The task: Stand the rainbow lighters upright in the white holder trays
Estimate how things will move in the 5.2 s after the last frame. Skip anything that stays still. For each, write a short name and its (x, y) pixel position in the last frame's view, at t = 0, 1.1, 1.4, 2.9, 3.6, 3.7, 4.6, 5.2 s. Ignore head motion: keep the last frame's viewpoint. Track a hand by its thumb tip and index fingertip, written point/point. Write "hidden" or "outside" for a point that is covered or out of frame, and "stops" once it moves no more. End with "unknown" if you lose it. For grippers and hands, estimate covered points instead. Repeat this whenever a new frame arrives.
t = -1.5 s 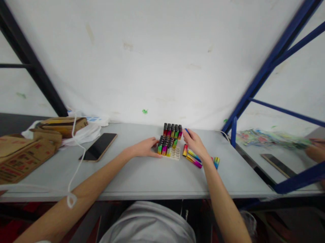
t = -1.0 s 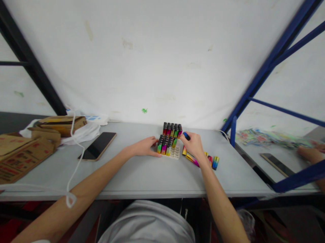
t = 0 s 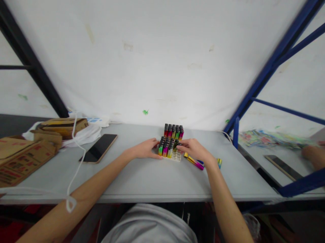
blue-yellow rainbow lighter: (199, 161) (198, 156) (198, 138) (186, 137) (176, 147) stops
right hand: (177, 147)/(178, 152) (196, 158)/(195, 153) (192, 139)/(191, 136) (180, 135)/(185, 142) (174, 146)/(178, 153) (175, 147)/(180, 154) (183, 145)/(183, 146) (186, 148)/(185, 146)

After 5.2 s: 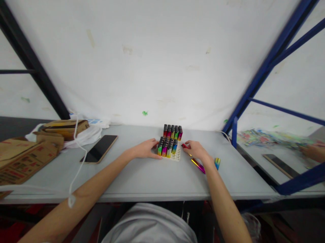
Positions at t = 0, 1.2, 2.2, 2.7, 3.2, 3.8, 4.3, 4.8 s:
red-yellow rainbow lighter: (186, 146) (182, 141) (175, 149) stops
purple-yellow rainbow lighter: (198, 165) (198, 165) (198, 165) (198, 165) (198, 165) (196, 158) (196, 139) (201, 131)
right hand: (185, 148)/(184, 146) (176, 140)/(183, 146) (175, 146)/(175, 149) (175, 150)/(172, 151) (206, 141)/(206, 143) (194, 154)/(193, 149) (195, 137)/(193, 138) (194, 128)/(197, 133)

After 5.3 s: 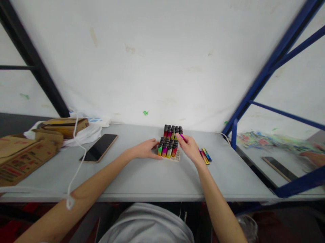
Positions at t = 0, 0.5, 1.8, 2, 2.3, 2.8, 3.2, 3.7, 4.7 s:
white holder tray with lighters: (169, 151) (169, 151) (169, 151) (169, 151) (169, 151) (169, 147) (168, 143) (167, 143) (164, 150)
purple-yellow rainbow lighter: (183, 138) (181, 141) (174, 152) (174, 152) (174, 153) (169, 152) stops
purple-yellow rainbow lighter: (197, 149) (197, 149) hidden hidden hidden hidden (197, 149) (189, 133) (186, 138)
left hand: (163, 160)/(159, 151) (163, 160)/(159, 151) (163, 160)/(159, 151) (162, 160)/(159, 151) (162, 160)/(159, 151) (163, 154)/(159, 146) (163, 151)/(158, 145) (163, 152)/(157, 145) (158, 158)/(155, 148)
right hand: (177, 134)/(181, 144) (175, 138)/(181, 146) (176, 151)/(176, 153) (174, 155)/(175, 156) (174, 153)/(175, 157) (177, 146)/(183, 153) (196, 146)/(199, 147) (187, 133)/(187, 133) (180, 134)/(183, 143)

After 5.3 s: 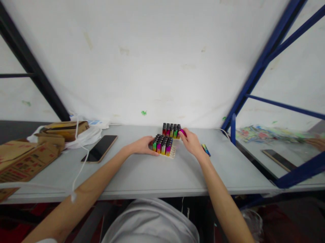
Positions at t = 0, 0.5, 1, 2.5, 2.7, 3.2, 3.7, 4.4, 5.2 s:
purple-yellow rainbow lighter: (182, 134) (179, 142) (178, 140) (175, 142) stops
blue-yellow rainbow lighter: (206, 150) (206, 150) (206, 150) (206, 150) (204, 153) (199, 149) (199, 147) (192, 140) (185, 136)
right hand: (179, 132)/(179, 136) (177, 138)/(179, 142) (178, 139)/(179, 141) (198, 150)/(199, 147) (197, 148)/(200, 147) (197, 143)/(198, 144) (193, 141)/(198, 146) (190, 141)/(192, 143) (184, 129)/(189, 141)

